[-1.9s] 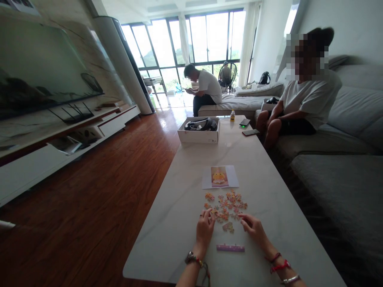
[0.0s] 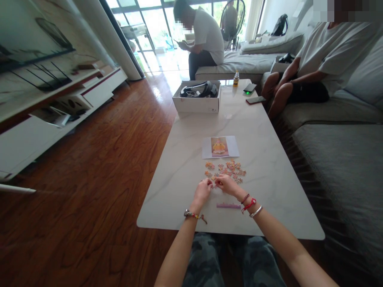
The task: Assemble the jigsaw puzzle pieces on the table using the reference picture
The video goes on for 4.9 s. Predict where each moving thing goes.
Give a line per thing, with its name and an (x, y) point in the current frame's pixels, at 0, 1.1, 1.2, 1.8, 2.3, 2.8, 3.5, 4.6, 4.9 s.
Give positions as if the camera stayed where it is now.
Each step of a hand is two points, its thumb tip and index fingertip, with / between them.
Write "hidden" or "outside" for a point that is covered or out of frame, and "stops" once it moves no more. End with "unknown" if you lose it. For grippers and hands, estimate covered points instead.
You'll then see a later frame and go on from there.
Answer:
small peach jigsaw piece: (211, 183) (218, 162) (220, 161) (222, 167) (225, 187) (211, 176) (216, 178) (221, 157) (220, 157)
small peach jigsaw piece: (215, 182) (227, 159) (227, 159) (225, 166) (228, 186) (240, 177) (236, 175) (223, 157) (223, 157)
left hand: (211, 185)/(212, 185) (218, 165)/(218, 162) (220, 163)/(221, 160) (222, 168)/(225, 167) (226, 190)/(228, 190) (211, 178)/(212, 175) (217, 179)/(217, 176) (223, 155)/(223, 159) (223, 155)/(223, 159)
right hand: (217, 184)/(216, 186) (228, 160)/(227, 159) (227, 159)/(226, 159) (226, 167)/(224, 166) (229, 189)/(227, 189) (241, 180)/(239, 178) (235, 182)/(235, 179) (223, 158)/(222, 158) (224, 158)/(223, 157)

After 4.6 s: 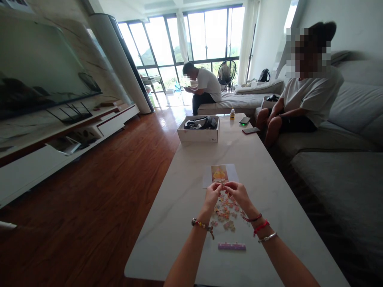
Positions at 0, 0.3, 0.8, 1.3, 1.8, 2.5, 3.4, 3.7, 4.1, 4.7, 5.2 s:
small peach jigsaw piece: (221, 186) (221, 186) (224, 194) (228, 214) (227, 206) (221, 207) (225, 202) (226, 203) (226, 187) (225, 186) (233, 220)
small peach jigsaw piece: (224, 186) (224, 185) (227, 193) (232, 214) (238, 206) hidden hidden hidden hidden hidden hidden
small beige-pink jigsaw piece: hidden hidden hidden hidden hidden (239, 195) (238, 195) (237, 195) (228, 187) (228, 185) (236, 219)
left hand: (224, 184)/(224, 187) (224, 184)/(224, 188) (227, 195)/(225, 200) (229, 216)/(229, 221) (226, 208)/(226, 212) (221, 208)/(222, 209) (225, 203)/(226, 205) (225, 204)/(226, 206) (228, 186)/(228, 189) (226, 187)/(228, 188) (233, 221)/(234, 224)
right hand: (224, 187)/(223, 187) (225, 187)/(224, 186) (228, 194)/(227, 198) (230, 213)/(232, 220) (238, 209)/(240, 213) (241, 196)/(241, 195) (239, 197)/(239, 199) (238, 199)/(238, 202) (227, 189)/(227, 190) (228, 187)/(228, 188) (236, 221)/(235, 219)

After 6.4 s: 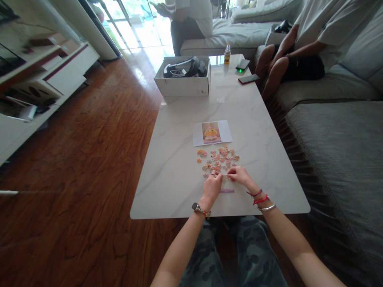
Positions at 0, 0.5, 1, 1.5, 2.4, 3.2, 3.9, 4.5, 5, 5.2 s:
small beige-pink jigsaw piece: (226, 175) (226, 176) (225, 172) (223, 159) (226, 163) (226, 173) (224, 177) (226, 174) hidden hidden
left hand: (221, 179)/(222, 179) (222, 178)/(222, 179) (217, 179)/(219, 175) (218, 160)/(218, 157) (218, 168)/(218, 164) (224, 185)/(226, 176) (221, 185)/(226, 177) (221, 184)/(226, 176) (218, 171)/(220, 168) (213, 162)/(214, 158)
right hand: (228, 176)/(228, 177) (230, 178)/(228, 180) (227, 172)/(226, 174) (226, 160)/(226, 161) (227, 164)/(227, 165) (229, 173)/(226, 173) (228, 179)/(222, 177) (230, 179)/(223, 178) (228, 167)/(224, 168) (228, 159)/(225, 159)

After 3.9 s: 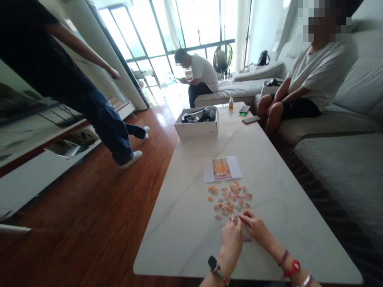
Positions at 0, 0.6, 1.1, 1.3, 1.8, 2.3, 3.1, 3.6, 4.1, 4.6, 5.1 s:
left hand: (237, 227)/(241, 216) (236, 225)/(241, 216) (231, 209)/(233, 205) (226, 199)/(227, 194) (223, 189)/(222, 185) (227, 209)/(228, 206) (220, 191)/(220, 188) (215, 194)/(215, 189) (215, 194)/(215, 190) (210, 195)/(210, 191) (211, 195)/(210, 192)
right hand: (243, 220)/(236, 217) (246, 220)/(238, 219) (242, 204)/(237, 205) (241, 195)/(237, 195) (240, 185)/(237, 185) (248, 197)/(245, 197) (236, 187)/(236, 186) (236, 189)/(236, 189) (241, 186)/(239, 183) (245, 187)/(242, 184) (244, 188)/(243, 188)

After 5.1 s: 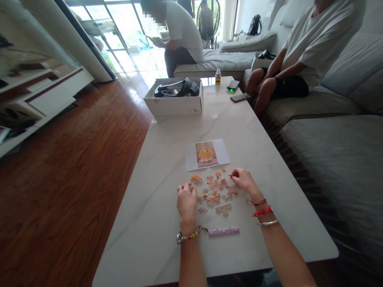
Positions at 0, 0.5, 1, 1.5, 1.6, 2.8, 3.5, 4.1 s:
yellow-orange jigsaw piece: (230, 176) (231, 177) (228, 178) (219, 181) (219, 181) (229, 187) (228, 200) hidden
left hand: (194, 189)/(192, 185) (214, 184)/(214, 179) (222, 181)/(221, 180) (216, 182)/(219, 186) (216, 183)/(219, 187) (209, 193)/(210, 191) (196, 205)/(197, 202) (197, 184)/(193, 183)
right hand: (233, 178)/(231, 178) (233, 179)/(229, 176) (231, 179)/(229, 180) (221, 184)/(218, 181) (221, 185)/(218, 182) (230, 191)/(228, 186) (230, 203)/(229, 199) (235, 188)/(232, 182)

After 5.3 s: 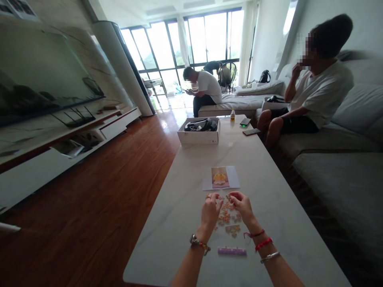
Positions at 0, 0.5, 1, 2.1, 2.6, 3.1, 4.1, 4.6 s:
small orange-pink jigsaw piece: (221, 199) (225, 193) (224, 204) (222, 183) (221, 186) (219, 187) (220, 214) (218, 216)
small tan jigsaw piece: (228, 197) (229, 194) (231, 205) (238, 181) (238, 185) (238, 185) (243, 196) (230, 198)
left hand: (221, 201)/(220, 198) (225, 195)/(226, 193) (224, 209)/(224, 208) (221, 185)/(221, 185) (220, 190)/(221, 189) (219, 190)/(220, 190) (220, 217)/(221, 218) (216, 221)/(217, 218)
right hand: (230, 197)/(229, 196) (231, 194)/(229, 193) (232, 207)/(231, 207) (242, 181)/(240, 180) (243, 186)/(240, 184) (242, 186)/(240, 185) (245, 199)/(242, 197) (231, 205)/(229, 204)

